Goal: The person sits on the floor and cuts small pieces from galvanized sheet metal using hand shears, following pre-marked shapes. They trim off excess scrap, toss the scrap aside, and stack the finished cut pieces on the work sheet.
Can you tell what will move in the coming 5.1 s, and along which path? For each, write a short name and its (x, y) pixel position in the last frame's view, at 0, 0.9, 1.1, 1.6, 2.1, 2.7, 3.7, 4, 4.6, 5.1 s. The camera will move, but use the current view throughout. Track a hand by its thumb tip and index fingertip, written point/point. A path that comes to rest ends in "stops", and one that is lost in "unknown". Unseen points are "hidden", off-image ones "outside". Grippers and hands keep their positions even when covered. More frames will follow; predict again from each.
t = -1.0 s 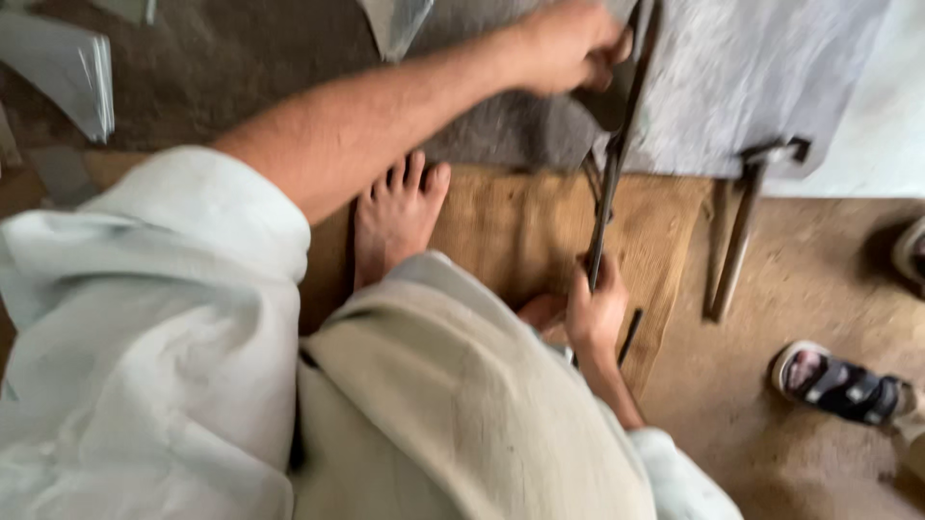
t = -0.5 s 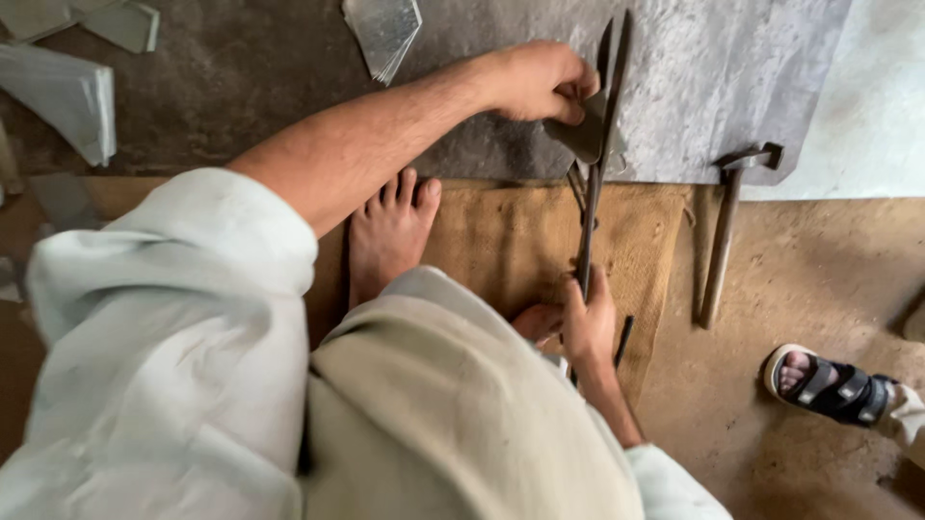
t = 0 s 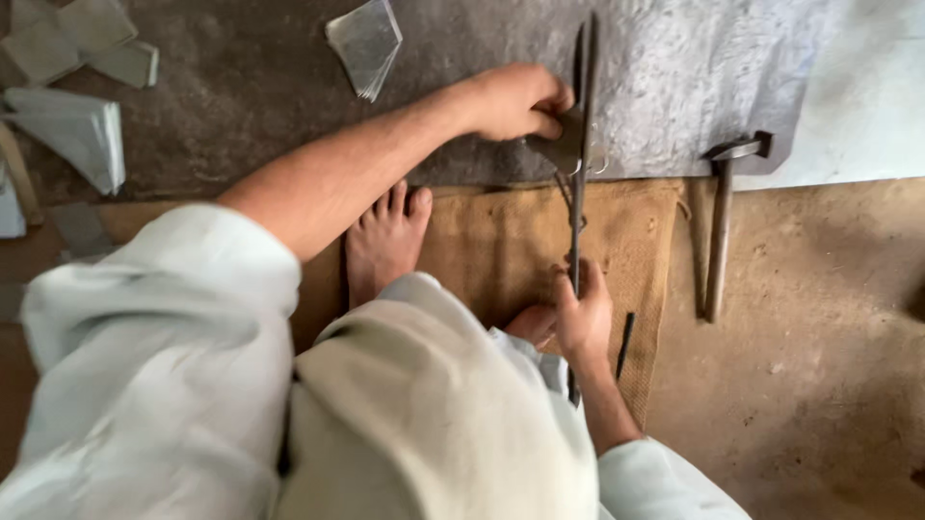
long metal hand shears: (580, 181) (579, 168) (580, 160) (575, 166) stops
dull triangular metal template: (561, 144) (374, 52) (325, 28) (305, 143) (383, 255) stops
stack of galvanized metal blanks: (364, 46) (364, 46) (364, 46) (364, 46) (359, 39) (418, 157) (421, 196) (450, 183) (444, 117) (451, 80)
pile of kite-shaped galvanized blanks: hidden hidden hidden hidden hidden (346, 50) (346, 50) (360, 47) stops
left hand: (553, 137)/(561, 124) outside (323, 34)/(325, 39) (305, 157)/(292, 131) (368, 67)/(328, 17) (439, 195)/(439, 134) (424, 198)/(430, 142) (343, 60)/(308, 52) (437, 119)/(440, 93) (453, 112)/(435, 52)
right hand: (563, 271)/(570, 264) (562, 258)/(571, 270) (565, 258)/(573, 262) (532, 249)/(559, 230) (404, 250)/(415, 216) (428, 208)/(455, 122) (433, 223)/(445, 152) (451, 200)/(475, 144) (455, 153)/(487, 87) (484, 92)/(486, 67)

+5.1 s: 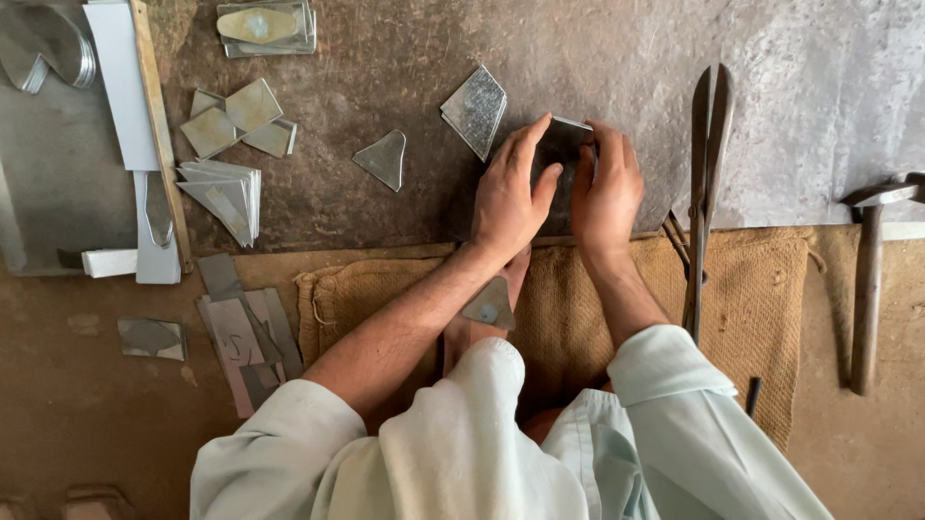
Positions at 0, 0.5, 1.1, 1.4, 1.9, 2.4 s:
dull triangular metal template: (491, 305) (491, 305) (491, 305) (498, 300) (518, 199) (512, 212)
stack of galvanized metal blanks: (567, 140) (565, 149) (562, 148) (569, 128) (551, 179) (531, 194)
left hand: (556, 168)/(544, 113) (556, 178)/(543, 124) (511, 267)/(474, 234) (508, 307)/(488, 286) (512, 199)/(498, 183) (504, 213)/(486, 203)
right hand: (589, 147)/(593, 123) (583, 164)/(602, 121) (594, 162)/(591, 130) (595, 144)/(591, 124) (544, 218)/(553, 202) (519, 240)/(557, 188)

